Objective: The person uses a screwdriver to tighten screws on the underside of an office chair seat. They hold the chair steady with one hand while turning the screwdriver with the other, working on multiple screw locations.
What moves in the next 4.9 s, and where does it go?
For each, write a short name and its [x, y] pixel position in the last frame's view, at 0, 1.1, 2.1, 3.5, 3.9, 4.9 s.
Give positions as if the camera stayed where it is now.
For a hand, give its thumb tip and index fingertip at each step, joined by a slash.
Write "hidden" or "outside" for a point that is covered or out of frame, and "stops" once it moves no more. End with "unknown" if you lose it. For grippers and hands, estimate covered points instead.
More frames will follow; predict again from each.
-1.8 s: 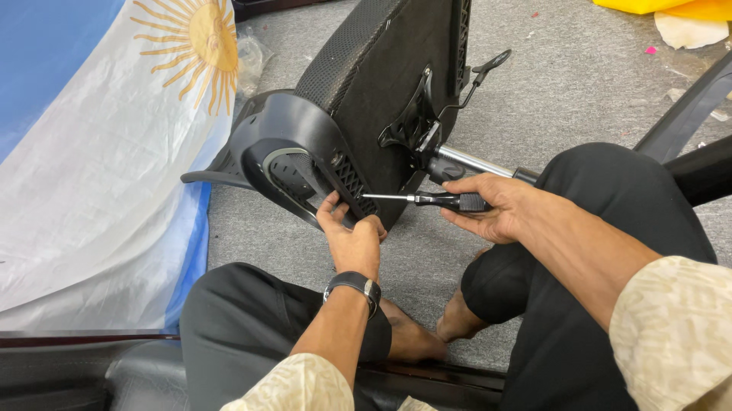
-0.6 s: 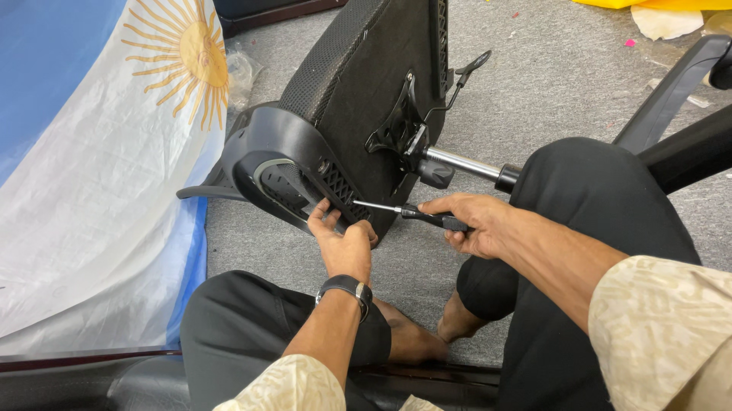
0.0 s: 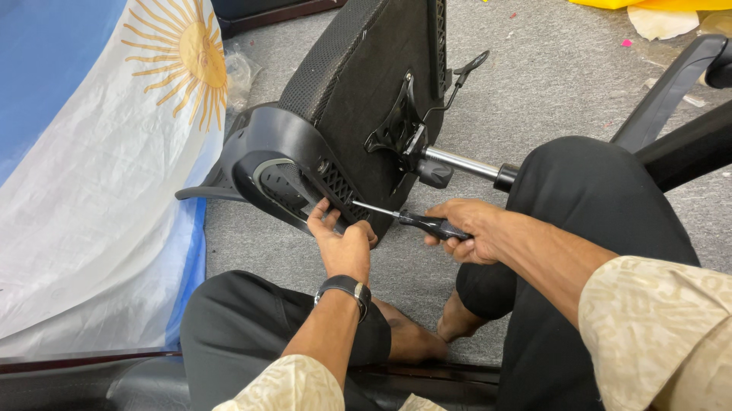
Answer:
right hand: [435, 213]/[426, 224] [416, 207]/[419, 222] [421, 207]/[422, 233] [426, 211]/[424, 231] [422, 195]/[427, 208] [437, 207]/[430, 220]

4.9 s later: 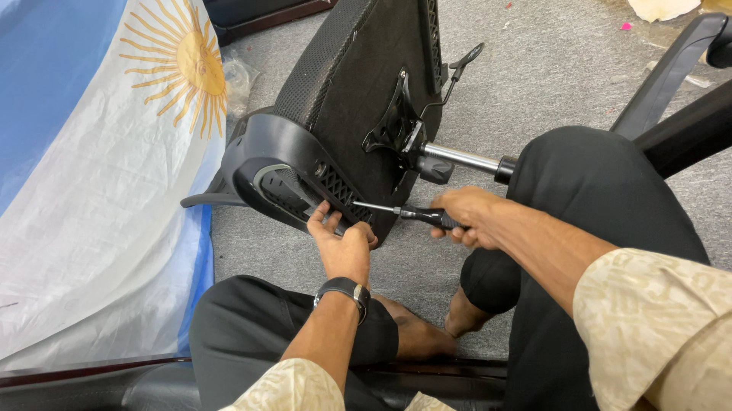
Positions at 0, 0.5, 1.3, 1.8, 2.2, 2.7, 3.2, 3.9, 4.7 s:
right hand: [434, 204]/[428, 217] [449, 192]/[443, 207] [437, 217]/[434, 235] [436, 184]/[438, 202] [426, 193]/[434, 209] [434, 204]/[434, 222] [439, 197]/[433, 238] [425, 203]/[429, 223] [448, 178]/[442, 215]

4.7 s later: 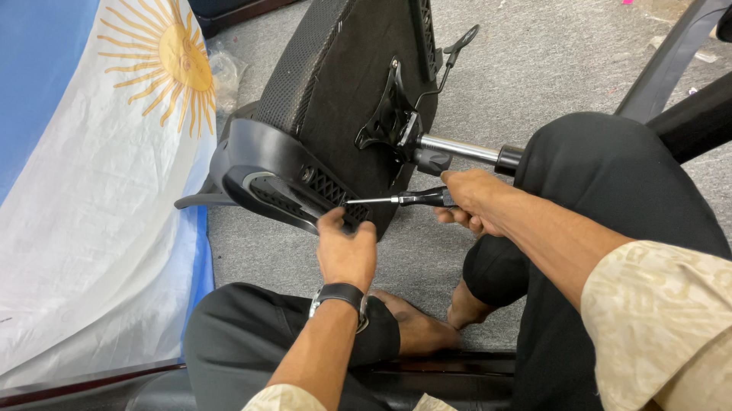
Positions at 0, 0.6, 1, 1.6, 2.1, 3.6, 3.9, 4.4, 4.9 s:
black-handled screwdriver: [407, 199] [418, 204] [416, 213] [412, 219] [411, 224] [408, 221] [403, 222] [403, 217] [405, 213]
black office chair: [356, 110] [369, 108] stops
left hand: [366, 224]/[329, 202] [335, 203]/[339, 188] [334, 195]/[341, 179] [336, 204]/[339, 187] [334, 206]/[336, 192] [343, 205]/[349, 189] [328, 202]/[345, 189] [330, 201]/[342, 192] [359, 227]/[357, 217]
right hand: [445, 173]/[440, 212] [442, 188]/[444, 205] [425, 197]/[433, 220] [415, 211]/[425, 224] [415, 216]/[423, 235] [418, 242]/[423, 225] [419, 228]/[421, 231] [417, 224]/[409, 220] [415, 220]/[421, 221]

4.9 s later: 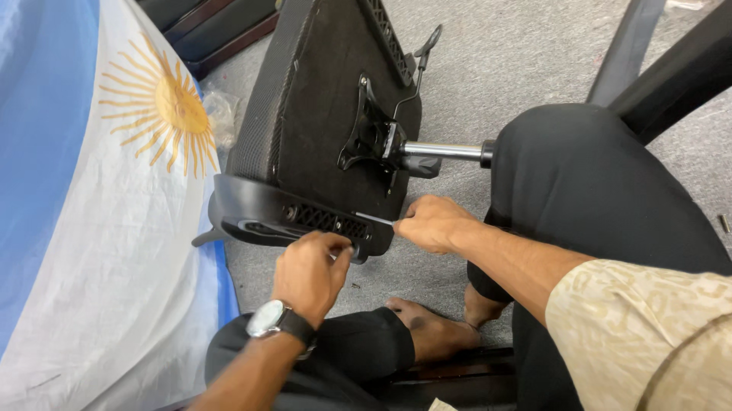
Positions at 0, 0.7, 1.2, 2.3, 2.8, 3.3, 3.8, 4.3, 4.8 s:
black office chair: [339, 129] [335, 129] [327, 131] [328, 133] [327, 133] stops
left hand: [345, 248]/[342, 237] [331, 223]/[345, 223] [350, 235]/[330, 226] [351, 239]/[332, 227] [362, 231]/[332, 227] [368, 227]/[333, 227] stops
right hand: [401, 230]/[410, 228] [396, 240]/[398, 233] [389, 239]/[394, 225] [390, 231]/[394, 218] [388, 234]/[392, 223] [387, 231]/[392, 221] [390, 235]/[391, 218] [408, 222]/[429, 231] [399, 235]/[419, 234]

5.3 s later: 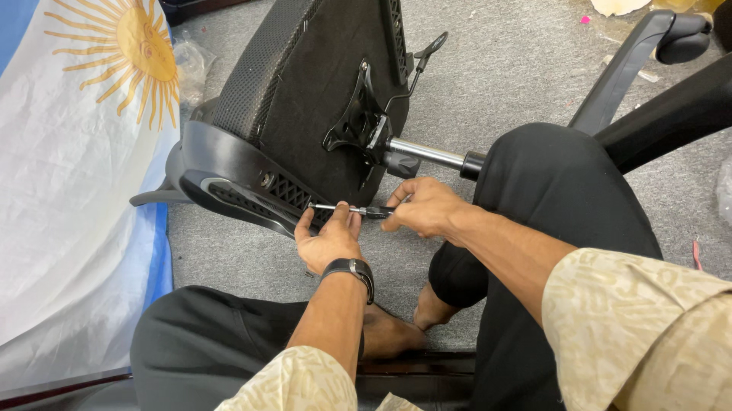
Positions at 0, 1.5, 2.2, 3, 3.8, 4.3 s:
left hand: [346, 208]/[314, 210] [319, 229]/[311, 212] [322, 225]/[314, 209] stops
right hand: [380, 225]/[387, 214] [382, 204]/[396, 214] [388, 200]/[406, 217] [398, 206]/[400, 222] [399, 195]/[398, 208] [406, 210]/[403, 225]

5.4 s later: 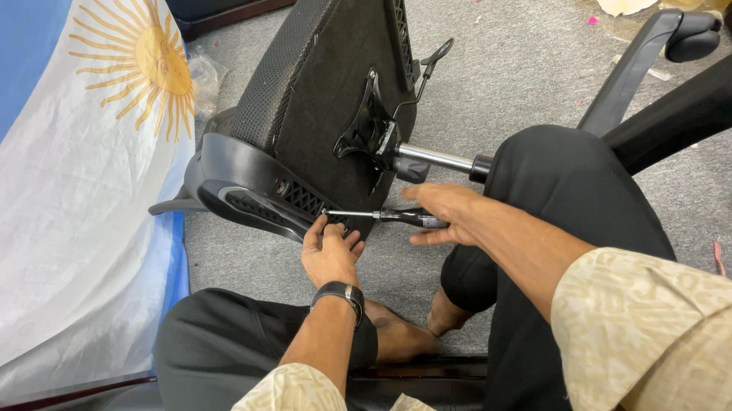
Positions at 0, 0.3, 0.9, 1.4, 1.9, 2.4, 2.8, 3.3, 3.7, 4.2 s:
right hand: [407, 191]/[416, 200] [418, 210]/[421, 234] [421, 186]/[431, 208] [402, 189]/[404, 199] [409, 192]/[413, 207] [414, 200]/[420, 222] [399, 194]/[406, 202] [412, 194]/[417, 201] [416, 182]/[419, 216] [403, 192]/[407, 197]

